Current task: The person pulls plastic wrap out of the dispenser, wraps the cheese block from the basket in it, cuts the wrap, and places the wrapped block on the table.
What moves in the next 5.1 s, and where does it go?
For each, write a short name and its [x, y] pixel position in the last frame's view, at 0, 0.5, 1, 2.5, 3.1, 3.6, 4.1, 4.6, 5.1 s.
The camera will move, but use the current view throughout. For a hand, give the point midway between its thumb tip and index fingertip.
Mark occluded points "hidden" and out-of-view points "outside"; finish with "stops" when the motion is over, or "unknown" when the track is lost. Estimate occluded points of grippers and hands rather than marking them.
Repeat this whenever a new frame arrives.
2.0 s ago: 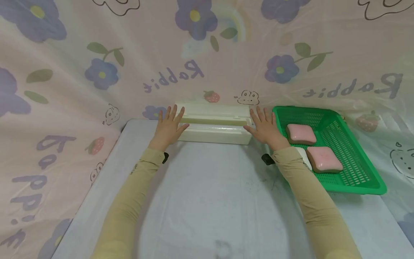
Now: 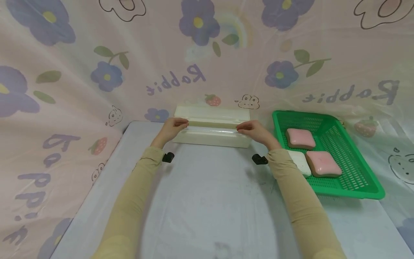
left hand: [189, 123] [188, 127] [189, 128] [189, 125] [185, 124] [184, 124] [184, 122] [183, 119] [182, 115]
right hand: [240, 130] [240, 133] [240, 133] [240, 131] [242, 128] [243, 128] [245, 126] [247, 123] [249, 118]

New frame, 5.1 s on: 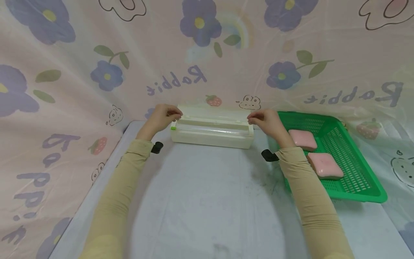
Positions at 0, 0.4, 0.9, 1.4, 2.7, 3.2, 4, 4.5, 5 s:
clear plastic wrap sheet: [214, 124] [214, 122] [214, 120] [215, 118] [216, 115] [216, 113] [213, 130] [210, 156] [210, 170]
left hand: [182, 116] [181, 113] [178, 109] [177, 104] [171, 93] [168, 88] [158, 120] [158, 176] [167, 202]
right hand: [251, 119] [253, 117] [256, 113] [259, 109] [270, 103] [273, 99] [270, 134] [260, 195] [252, 221]

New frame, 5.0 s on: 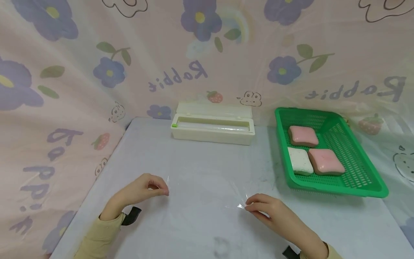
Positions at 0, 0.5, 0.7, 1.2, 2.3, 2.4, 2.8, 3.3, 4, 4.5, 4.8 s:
right hand: [251, 215] [246, 218] [245, 217] [246, 217] [255, 233] [257, 234] [267, 225] [294, 177] [313, 133] [314, 138] [313, 141]

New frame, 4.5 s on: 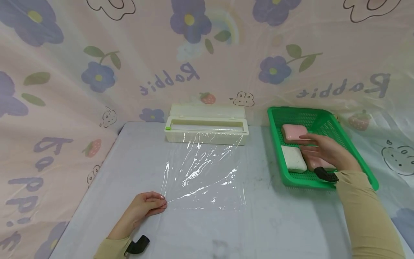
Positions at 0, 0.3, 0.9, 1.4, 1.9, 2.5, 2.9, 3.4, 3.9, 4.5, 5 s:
white cheese block: [294, 159] [294, 159] [294, 159] [295, 159] [298, 161] [302, 160] [302, 133] [280, 120] [240, 141] [222, 158] [213, 164]
right hand: [307, 136] [306, 139] [304, 139] [304, 145] [304, 151] [311, 149] [316, 129] [296, 120] [255, 138] [235, 156] [227, 163]

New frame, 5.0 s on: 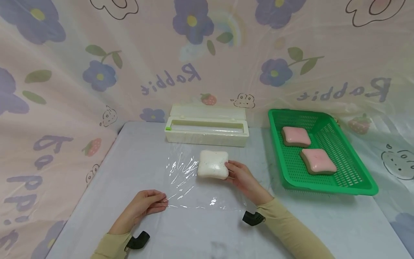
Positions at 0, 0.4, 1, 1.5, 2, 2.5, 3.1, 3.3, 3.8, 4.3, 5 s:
white cheese block: [213, 165] [207, 171] stops
left hand: [166, 198] [166, 199] [166, 200] [166, 200] [166, 200] [166, 200] [165, 201] [164, 202] [164, 200] [164, 198] [167, 175]
right hand: [226, 164] [219, 169] [217, 173] [221, 177] [232, 179] [247, 198] [246, 209] [245, 208] [247, 205] [246, 196] [244, 179]

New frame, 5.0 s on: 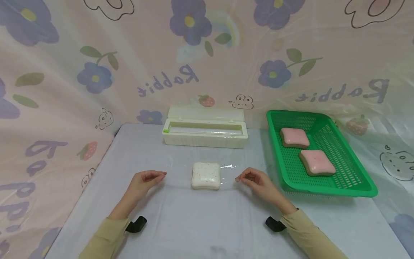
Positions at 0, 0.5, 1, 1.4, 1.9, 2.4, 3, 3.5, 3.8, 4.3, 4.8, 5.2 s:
clear plastic wrap sheet: [204, 169] [204, 168] [204, 168] [204, 168] [204, 168] [204, 168] [205, 168] [205, 168] [205, 168] [205, 166] [206, 160] [206, 153]
white cheese block: [206, 176] [206, 176] [206, 176] [206, 176] [206, 176] [206, 176] [205, 174] [205, 174] [206, 174] [206, 171] [207, 163] [206, 156]
left hand: [165, 178] [166, 172] [169, 178] [168, 178] [165, 179] [166, 168] [199, 179] [199, 181] [198, 179] [198, 173] [200, 163] [197, 152]
right hand: [243, 181] [242, 176] [239, 177] [240, 179] [244, 177] [238, 168] [217, 179] [216, 182] [215, 181] [215, 175] [215, 163] [218, 153]

